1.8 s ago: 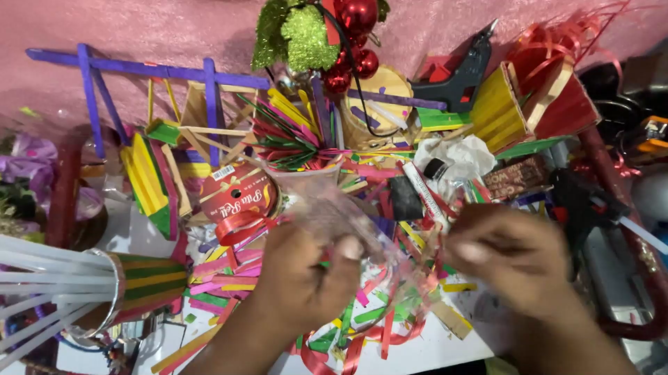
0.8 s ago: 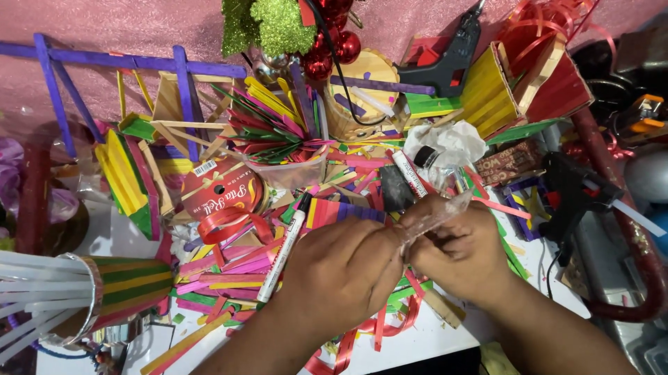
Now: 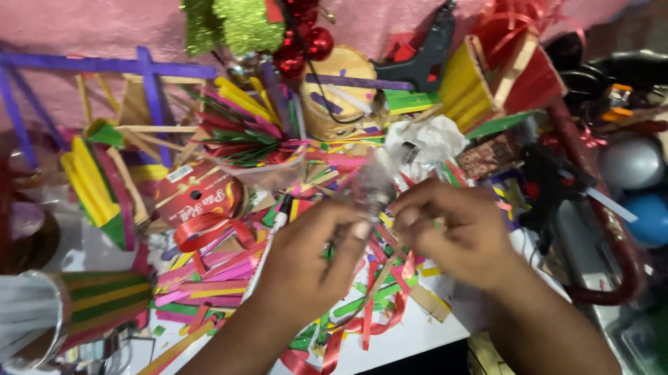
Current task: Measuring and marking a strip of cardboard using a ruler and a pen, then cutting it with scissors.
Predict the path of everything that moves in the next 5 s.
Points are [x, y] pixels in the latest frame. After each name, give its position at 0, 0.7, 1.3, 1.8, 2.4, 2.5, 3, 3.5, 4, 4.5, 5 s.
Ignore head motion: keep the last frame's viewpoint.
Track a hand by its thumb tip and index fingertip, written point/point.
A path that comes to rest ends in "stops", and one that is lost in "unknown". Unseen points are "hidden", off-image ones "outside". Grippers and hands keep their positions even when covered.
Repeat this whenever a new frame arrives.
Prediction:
clear plastic ruler: [369, 203] [317, 206] [323, 189] [314, 196] [342, 202] [342, 202] [333, 199] [338, 202] [342, 209] [345, 214] [346, 213]
pale yellow utility knife: hidden [453, 205] [403, 176] [408, 204] [392, 216] [391, 216] [390, 212] [389, 221] [375, 211] [375, 215] [388, 212]
left hand: [361, 229]/[363, 221] [325, 201]/[321, 200] [321, 203]/[330, 194] [310, 204]/[323, 194] [357, 225]/[344, 211] [353, 222]/[344, 206] [341, 215]/[334, 198] [342, 221]/[364, 219] [360, 229]/[378, 224] [364, 233]/[372, 256] [370, 235]/[381, 223]
right hand: [407, 225]/[396, 213] [472, 231]/[485, 226] [412, 205]/[401, 168] [412, 217]/[396, 187] [400, 232]/[387, 191] [398, 230]/[383, 193] [396, 224]/[380, 180] [399, 237]/[384, 193] [402, 227]/[379, 190] [402, 228]/[376, 196] [408, 227]/[381, 194]

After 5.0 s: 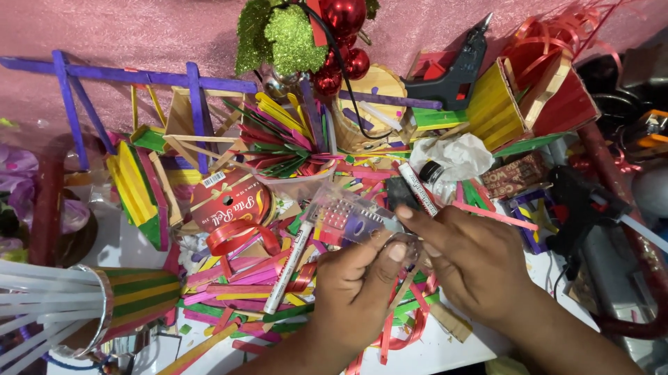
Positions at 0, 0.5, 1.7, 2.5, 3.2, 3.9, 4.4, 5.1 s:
clear plastic ruler: [374, 227] [382, 223] [371, 236] [377, 241] [372, 235] [367, 229] [378, 227] [398, 230]
pale yellow utility knife: [415, 229] [428, 227] [421, 240] [426, 243] [418, 232] [415, 228] [425, 228] [445, 236]
left hand: [397, 251]/[407, 239] [387, 241]/[391, 205] [368, 227]/[365, 251] [370, 230]/[377, 250] [365, 228]/[378, 244] [359, 225]/[374, 236] [374, 237]/[379, 253] [396, 254]/[401, 249]
right hand: [435, 244]/[409, 211] [448, 245]/[431, 194] [414, 253]/[411, 223] [420, 254]/[413, 227] [415, 244]/[410, 217] [412, 243]/[405, 216] [434, 241]/[411, 227] [457, 249]/[416, 230]

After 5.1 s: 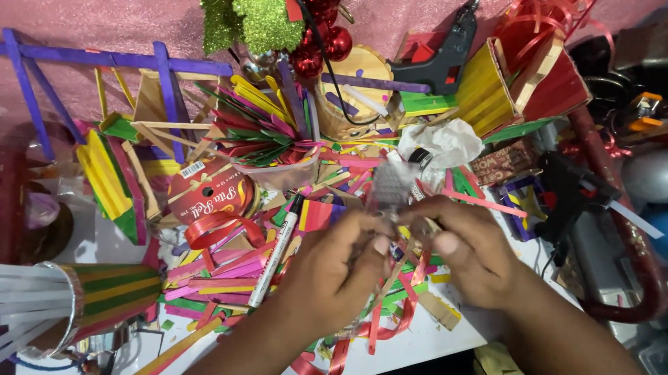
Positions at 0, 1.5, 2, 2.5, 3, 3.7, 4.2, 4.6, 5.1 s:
clear plastic ruler: [384, 221] [354, 232] [359, 233] [365, 236] [362, 232] [361, 228] [359, 223] [353, 224] [417, 191]
pale yellow utility knife: [432, 226] [438, 179] [408, 219] [431, 187] [417, 219] [463, 180] [458, 194] [454, 206] [449, 221]
purple multicolored craft-stick box: [322, 217] [322, 217] [322, 217] [322, 217] [322, 217] [322, 217] [322, 217] [341, 224] [360, 231]
left hand: [382, 245]/[388, 240] [350, 233]/[368, 228] [367, 237]/[366, 235] [372, 246]/[375, 249] [368, 241]/[380, 241] [366, 238]/[380, 229] [364, 235]/[379, 226] [370, 233]/[362, 226] [370, 267]/[374, 208]
right hand: [444, 239]/[403, 220] [443, 224]/[431, 197] [404, 231]/[409, 215] [463, 197]/[454, 234] [416, 232]/[419, 224] [455, 188]/[449, 168] [438, 196]/[411, 170] [426, 205]/[407, 179] [454, 195]/[443, 182]

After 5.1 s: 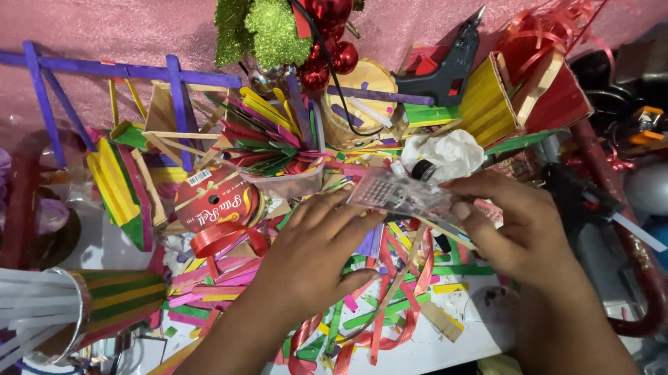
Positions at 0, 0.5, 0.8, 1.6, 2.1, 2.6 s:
clear plastic ruler: [423, 201] [416, 245] [400, 259] [395, 273] [394, 277] [418, 209]
pale yellow utility knife: [454, 231] [452, 228] [429, 218] [427, 221] [438, 227] hidden
purple multicolored craft-stick box: [365, 240] [342, 242] [334, 270] [327, 277] [334, 280] [361, 240]
left hand: [375, 276]/[380, 216] [338, 250]/[359, 204] [332, 281]/[364, 231] [314, 294]/[363, 243] [322, 296]/[362, 247] [372, 262]/[361, 218]
right hand: [459, 205]/[449, 192] [438, 261]/[431, 212] [428, 268]/[410, 228] [422, 274]/[405, 238] [423, 277]/[404, 244] [433, 240]/[430, 185]

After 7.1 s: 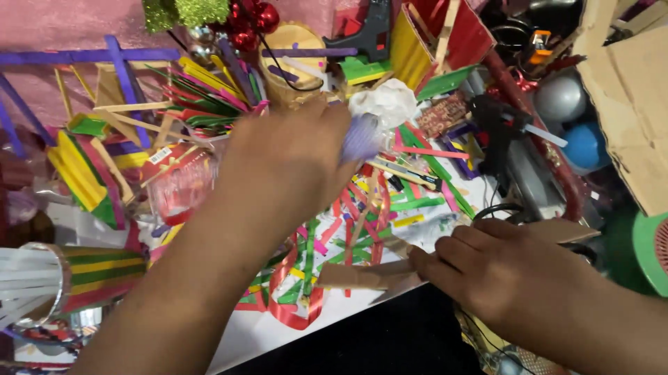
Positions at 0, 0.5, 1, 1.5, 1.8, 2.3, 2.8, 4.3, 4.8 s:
clear plastic ruler: [198, 182] [235, 136] [278, 81] hidden hidden hidden hidden hidden hidden
purple multicolored craft-stick box: [358, 138] [420, 96] [506, 38] [446, 41] stops
brown cardboard strip: [397, 271] [395, 242] [366, 247] [254, 121] [172, 129] [309, 243] [311, 254] [268, 241] [272, 225]
black-handled scissors: [417, 273] [439, 229] [386, 245] [326, 161] [257, 174] [299, 251] [298, 264] [258, 274] [271, 263]
right hand: [455, 280]/[419, 257] [433, 256]/[407, 229] [406, 257]/[381, 230] [337, 192]/[337, 130] [304, 212]/[278, 149] [361, 195]/[335, 177] [347, 209]/[325, 187] [366, 42]/[344, 24] [341, 168]/[344, 180]

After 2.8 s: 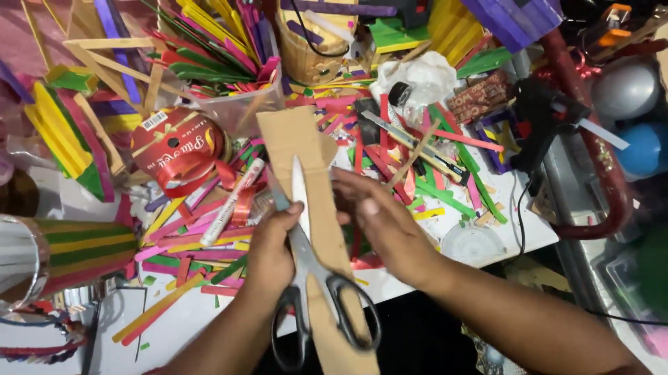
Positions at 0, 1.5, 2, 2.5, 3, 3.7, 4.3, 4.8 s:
clear plastic ruler: hidden hidden hidden [285, 218] [275, 247] [186, 216] [181, 213] [179, 213]
brown cardboard strip: [318, 240] [273, 225] [279, 209] [385, 104] [325, 186] [257, 145] stops
black-handled scissors: [304, 250] [261, 261] [277, 252] [402, 192] [390, 232] [466, 162] [491, 146] [495, 136]
left hand: [293, 217]/[310, 207] [263, 221]/[292, 207] [269, 214]/[278, 183] [209, 163]/[277, 193] [259, 169]/[275, 193] [93, 172]/[102, 152] [89, 168]/[124, 153] [89, 168]/[121, 147]
right hand: [367, 201]/[342, 171] outside [367, 154]/[368, 167] [409, 217]/[398, 185] [411, 246]/[391, 210] [469, 188]/[456, 171] [495, 163]/[478, 110] [494, 145]/[470, 110]

